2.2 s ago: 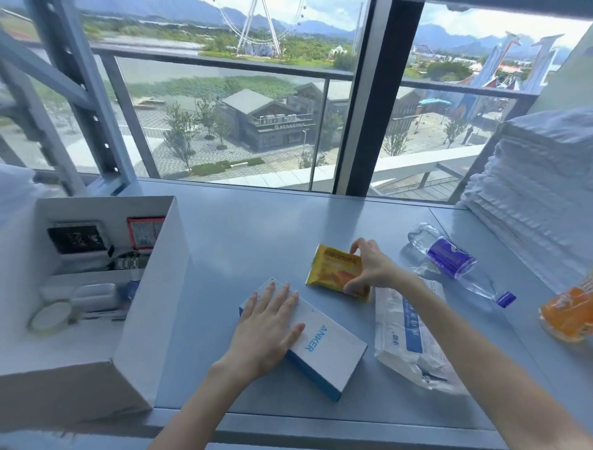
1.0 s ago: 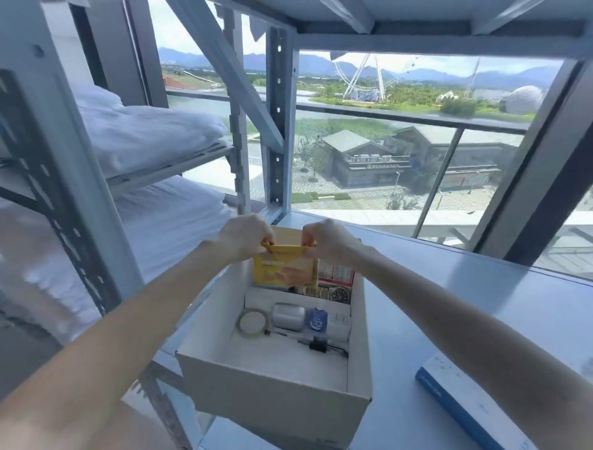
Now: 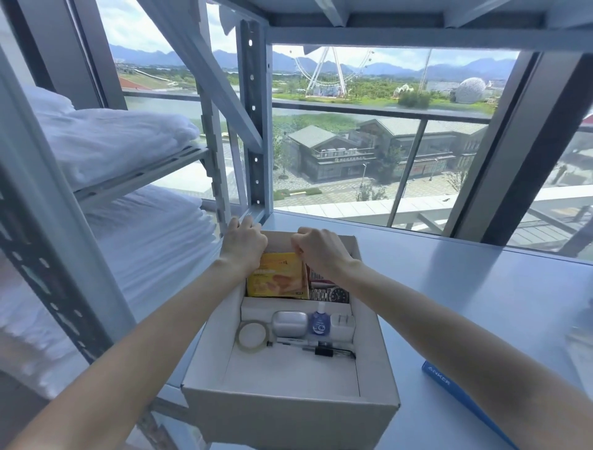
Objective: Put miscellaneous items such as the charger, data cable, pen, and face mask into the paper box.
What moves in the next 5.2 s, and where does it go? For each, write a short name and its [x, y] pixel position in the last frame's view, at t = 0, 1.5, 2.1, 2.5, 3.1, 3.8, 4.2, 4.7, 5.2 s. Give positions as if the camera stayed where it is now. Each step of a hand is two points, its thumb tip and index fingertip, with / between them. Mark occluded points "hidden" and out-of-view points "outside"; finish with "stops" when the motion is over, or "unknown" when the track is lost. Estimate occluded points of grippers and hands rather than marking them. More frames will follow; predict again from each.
white face mask pack with blue stripe: [582, 353] outside outside [590, 301] [355, 231] [294, 279] [295, 281] [298, 278] [316, 289]
left hand: [255, 246]/[258, 244] outside/[586, 415] outside [531, 290]/[519, 267] [303, 225]/[302, 199] [270, 253]/[284, 245] [265, 289]/[291, 230] [274, 283]/[292, 218] [390, 279]/[402, 239]
right hand: [307, 244]/[304, 250] outside outside [585, 248]/outside [384, 218]/[399, 175] [335, 270]/[336, 249] [339, 275]/[331, 249] [334, 277]/[326, 239] [432, 313]/[433, 262]

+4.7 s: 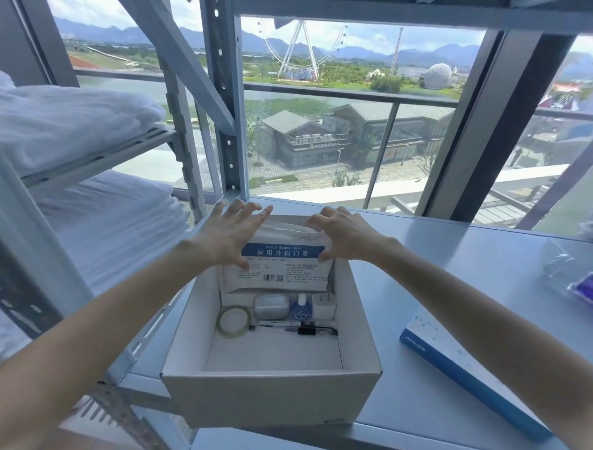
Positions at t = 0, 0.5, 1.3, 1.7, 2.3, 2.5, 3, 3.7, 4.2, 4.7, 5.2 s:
white face mask pack with blue stripe: [278, 259] [311, 275] stops
white and blue Anker box: [473, 373] [473, 373] [473, 373] [473, 373] [473, 373] [473, 373] [473, 373] [489, 372] [545, 315] [540, 253] [455, 238]
white paper box: [273, 329] [273, 329] [273, 329] [278, 336] [325, 332] [328, 326] [323, 310] [354, 304] [366, 307] stops
left hand: [254, 267]/[270, 200] [369, 255]/[380, 215] [322, 345]/[308, 317] [267, 379]/[217, 393] [400, 377]/[356, 387] [424, 408]/[386, 387] [417, 391]/[378, 368] [505, 334]/[470, 337] [529, 298]/[524, 264] [482, 259]/[525, 205] [425, 232]/[427, 196]
right hand: [314, 257]/[305, 220] [409, 285]/[409, 236] [387, 365]/[366, 341] [327, 384]/[320, 374] [417, 383]/[412, 367] [428, 353]/[430, 362] [437, 303]/[441, 305] [474, 385]/[487, 333] [567, 347]/[589, 284] outside [513, 252]/[513, 228]

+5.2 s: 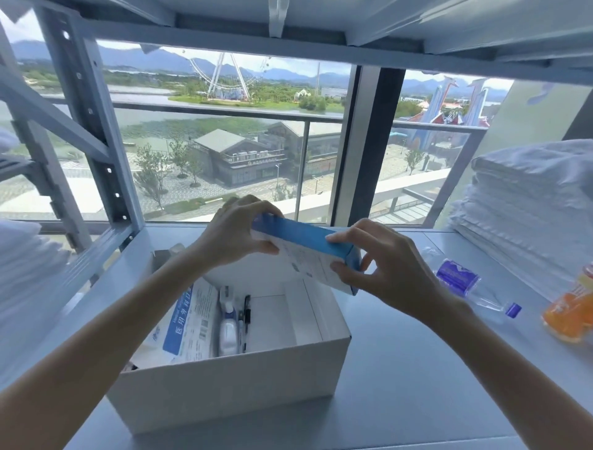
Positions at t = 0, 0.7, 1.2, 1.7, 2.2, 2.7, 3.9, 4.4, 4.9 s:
white face mask pack with blue stripe: [183, 323] [183, 323] [183, 323] [193, 329] [187, 325] [186, 329] [201, 345] [194, 337] [197, 333]
white and blue Anker box: [306, 251] [308, 291] [310, 295] [303, 293] stops
small white rounded case: [229, 337] [229, 337] [229, 337] [229, 337] [229, 337] [241, 347] [235, 339] [231, 338] [227, 337]
left hand: [280, 249]/[280, 213] [297, 276]/[293, 251] [294, 301]/[296, 295] [148, 323]/[197, 329] [172, 308]/[187, 334] [165, 316]/[189, 333] [202, 327]/[201, 337] [154, 314]/[195, 328] [160, 315]/[194, 339]
right hand: [330, 261]/[331, 238] [315, 321]/[326, 303] [319, 314]/[319, 317] [258, 304]/[262, 310] [254, 338]/[256, 326] [239, 333]/[241, 319] [228, 336]/[239, 324] [224, 336]/[235, 320] [239, 342]/[248, 344]

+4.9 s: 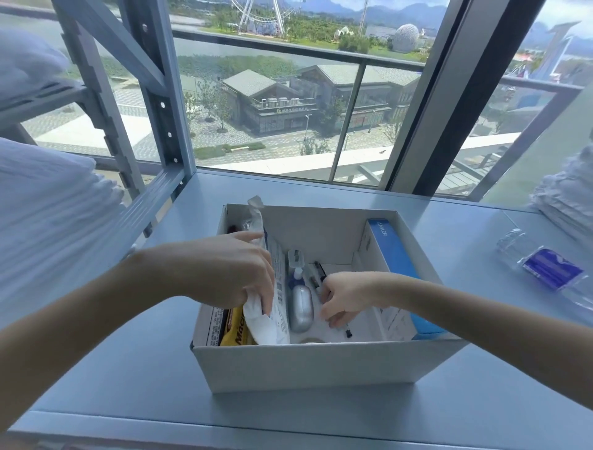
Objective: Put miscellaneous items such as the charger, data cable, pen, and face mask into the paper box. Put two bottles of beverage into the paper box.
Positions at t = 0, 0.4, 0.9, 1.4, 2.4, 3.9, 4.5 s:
white face mask pack with blue stripe: [267, 297] [272, 301] [271, 301] [269, 290] [267, 279] stops
water bottle with purple label: [554, 270] [554, 270] [554, 270] [554, 270] [554, 270] outside outside
pen with black cap: [332, 299] [322, 285] [315, 297] [319, 289] stops
left hand: [243, 280]/[278, 310] [262, 286]/[278, 312] [253, 290]/[266, 314] [239, 300]/[265, 320] [535, 311]/[556, 304] [580, 294]/[566, 259] outside/[587, 220]
right hand: [316, 314]/[324, 317] [330, 325]/[326, 329] [325, 298]/[322, 305] [364, 271]/[350, 266] outside outside outside

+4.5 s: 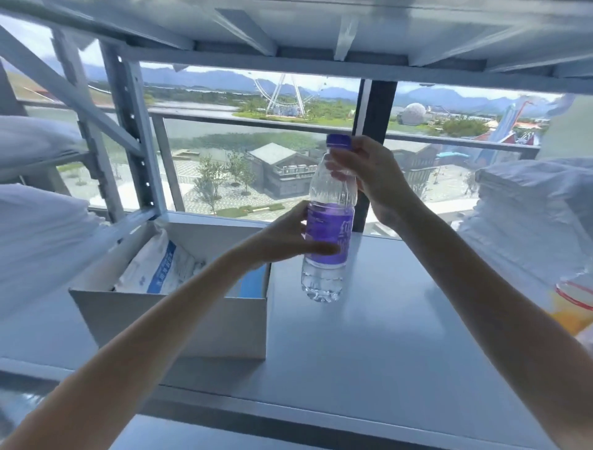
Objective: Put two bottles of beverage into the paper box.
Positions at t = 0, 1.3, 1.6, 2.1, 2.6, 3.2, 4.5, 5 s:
water bottle with purple label: [329, 225] [230, 241] [231, 243] [224, 227] stops
orange drink bottle: [573, 308] [573, 308] [573, 308] [573, 308] [566, 322] [549, 319] [430, 274] [308, 189]
left hand: [335, 249]/[330, 215] [234, 242]/[234, 225] [234, 244]/[233, 225] [243, 206]/[241, 171] [417, 305]/[419, 270] [541, 356]/[533, 303] [454, 306]/[438, 273] [317, 233]/[307, 197]
right hand: [329, 154]/[329, 148] [222, 225]/[236, 206] [221, 225]/[240, 205] [291, 235]/[312, 204] [521, 341]/[553, 311] outside [449, 237]/[450, 219] [312, 149]/[318, 127]

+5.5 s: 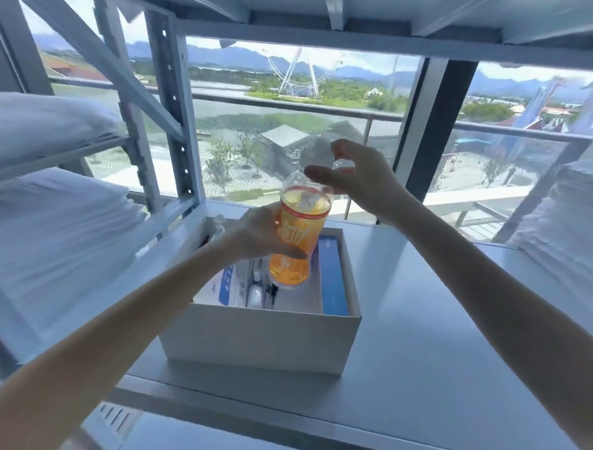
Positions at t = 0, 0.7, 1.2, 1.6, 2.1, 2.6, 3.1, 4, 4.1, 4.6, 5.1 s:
white face mask pack with blue stripe: [221, 281] [221, 281] [225, 278] [228, 286] [223, 285] [219, 285] [223, 288] [219, 273] [218, 272] [205, 269] [205, 269]
orange drink bottle: [300, 223] [294, 269] [286, 267] [300, 263] stops
left hand: [304, 255]/[298, 230] [293, 287]/[298, 270] [198, 263]/[221, 267] [212, 281]/[230, 277] unknown
right hand: [303, 170]/[314, 157] [291, 236]/[303, 222] [284, 226]/[285, 206] [258, 288]/[252, 285] [257, 317]/[260, 298] [263, 295]/[252, 282] [263, 300]/[252, 287] [256, 325]/[260, 320] [254, 323]/[261, 319] [264, 332]/[277, 315] [266, 343]/[286, 317]

